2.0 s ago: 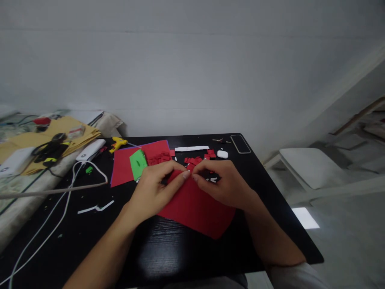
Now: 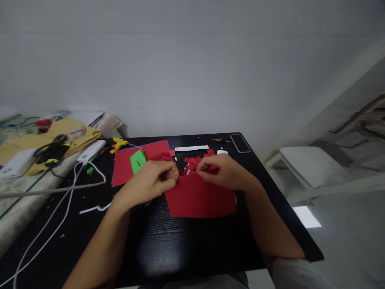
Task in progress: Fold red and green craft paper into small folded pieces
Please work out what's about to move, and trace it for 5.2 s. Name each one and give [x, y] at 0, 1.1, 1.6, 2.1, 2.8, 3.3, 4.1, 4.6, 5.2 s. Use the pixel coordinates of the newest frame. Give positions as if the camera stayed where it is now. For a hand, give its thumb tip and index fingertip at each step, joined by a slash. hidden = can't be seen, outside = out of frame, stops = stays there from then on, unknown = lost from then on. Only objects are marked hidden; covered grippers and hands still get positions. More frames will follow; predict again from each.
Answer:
red craft paper sheet: [199, 196] [196, 192] [190, 198] [190, 198] [196, 206] [184, 210] [189, 216] [188, 229] [197, 271]
left hand: [175, 178]/[176, 183] [171, 162]/[166, 153] [172, 163]/[166, 163] [175, 167]/[177, 163] [181, 176]/[182, 178] [185, 175]/[183, 178] [185, 168]/[183, 174] [186, 171]/[184, 176] [189, 219]/[191, 216]
right hand: [200, 173]/[199, 177] [207, 166]/[195, 164] [184, 173]/[180, 154] [200, 164]/[206, 161] [190, 173]/[189, 174] [189, 174]/[187, 175] [188, 169]/[187, 172] [190, 171]/[188, 174] [200, 230]/[189, 219]

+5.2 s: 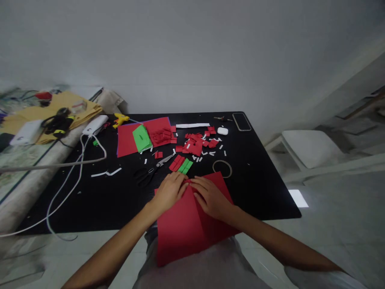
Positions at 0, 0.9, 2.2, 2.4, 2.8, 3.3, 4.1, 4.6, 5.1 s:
red craft paper sheet: [192, 221] [192, 205] [190, 206] [189, 205] [185, 207] [183, 199] [173, 195] [172, 197] [175, 194]
left hand: [187, 184]/[189, 183] [186, 196]/[182, 177] [185, 196]/[180, 178] [184, 197]/[179, 177] [184, 197]/[178, 177] [186, 189]/[178, 172] [183, 202]/[176, 181] [180, 205]/[175, 183] [173, 222]/[182, 210]
right hand: [196, 193]/[187, 185] [196, 188]/[193, 173] [198, 188]/[196, 173] [198, 188]/[197, 173] [199, 188]/[197, 172] [198, 185]/[194, 171] [200, 193]/[198, 176] [203, 193]/[201, 177] [205, 191]/[201, 179]

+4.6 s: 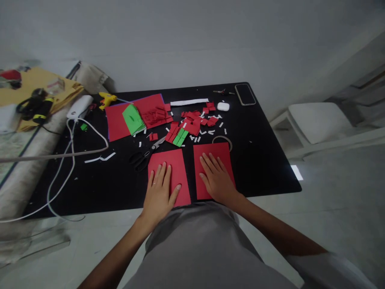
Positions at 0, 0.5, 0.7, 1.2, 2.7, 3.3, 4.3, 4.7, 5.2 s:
red craft paper sheet: [170, 178] [172, 176] [166, 175] [161, 145] [192, 122] [190, 107] [190, 116] [188, 115] [182, 119]
red craft paper half sheet: [214, 171] [211, 173] [213, 176] [204, 175] stops
left hand: [179, 186]/[172, 165] [172, 202]/[180, 190] [154, 177]/[155, 186] [140, 135]/[135, 129] [158, 100]/[158, 98] [159, 89]/[155, 79] [178, 97]/[162, 87] [166, 88]/[174, 95] [174, 96]/[170, 102]
right hand: [201, 173]/[199, 157] [204, 171]/[199, 159] [201, 162]/[197, 152] [188, 156]/[180, 157] [209, 77]/[190, 101] [181, 108]/[175, 104] unknown

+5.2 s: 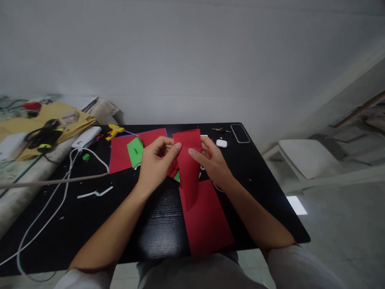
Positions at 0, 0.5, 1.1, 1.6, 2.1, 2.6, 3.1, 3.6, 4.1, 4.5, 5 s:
red craft paper sheet: [188, 165] [195, 158] [192, 163] [191, 165] [192, 167] [196, 167] [196, 166] [199, 166] [195, 172] [194, 174] [197, 179]
left hand: [183, 145]/[178, 148] [187, 147]/[186, 151] [185, 147]/[184, 155] [191, 145]/[191, 151] [193, 148]/[192, 150] [203, 156]/[202, 157] [203, 157]/[199, 156] [190, 151]/[185, 147] [188, 147]/[185, 151] [189, 149]/[186, 157] [189, 151]/[188, 158]
right hand: [189, 149]/[187, 141] [202, 137]/[193, 133] [194, 141]/[188, 138] [192, 140]/[185, 144] [190, 142]/[185, 144] [193, 141]/[190, 141] [196, 140]/[194, 143] [193, 144]/[197, 139] [188, 149]/[189, 146] [191, 147]/[195, 141] [193, 148]/[194, 146]

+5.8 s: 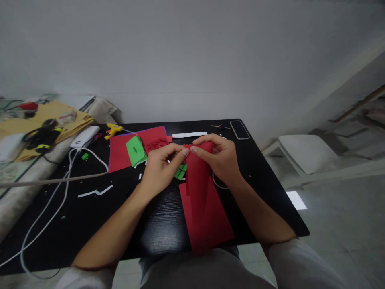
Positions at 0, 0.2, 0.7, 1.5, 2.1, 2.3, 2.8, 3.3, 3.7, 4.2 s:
red craft paper sheet: [198, 178] [198, 179] [200, 181] [203, 186] [204, 186] [204, 186] [203, 186] [199, 179] [194, 169] [191, 179]
left hand: [189, 150]/[189, 156] [189, 151]/[188, 157] [186, 151]/[188, 147] [186, 152]/[188, 149] [186, 152]/[188, 149] [186, 153]/[188, 149] [185, 151]/[187, 147] [190, 154]/[185, 158] [183, 149]/[178, 153] [181, 149]/[176, 154]
right hand: [191, 146]/[194, 145] [191, 147]/[193, 145] [191, 149]/[194, 145] [190, 153]/[192, 147] [190, 153]/[192, 148] [190, 152]/[192, 148] [190, 152]/[192, 147] [188, 151]/[191, 147] [198, 142]/[200, 137] [197, 143]/[198, 145]

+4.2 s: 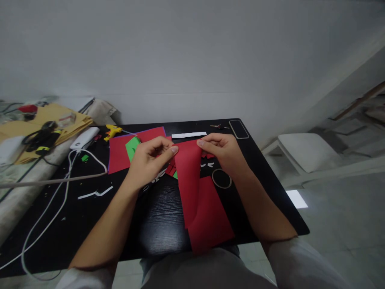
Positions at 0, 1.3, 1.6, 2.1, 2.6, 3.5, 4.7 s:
red craft paper sheet: [189, 178] [190, 178] [192, 172] [186, 166] [177, 166] [175, 172] [170, 182]
left hand: [180, 148]/[174, 154] [181, 153]/[178, 152] [177, 148]/[173, 152] [171, 154]/[171, 151] [185, 156]/[181, 158] [185, 150]/[181, 153] [187, 159]/[183, 160]
right hand: [196, 142]/[196, 145] [185, 157]/[186, 159] [186, 160]/[188, 160] [201, 157]/[202, 157] [193, 148]/[199, 142] [185, 156]/[188, 147] [187, 164]/[187, 155]

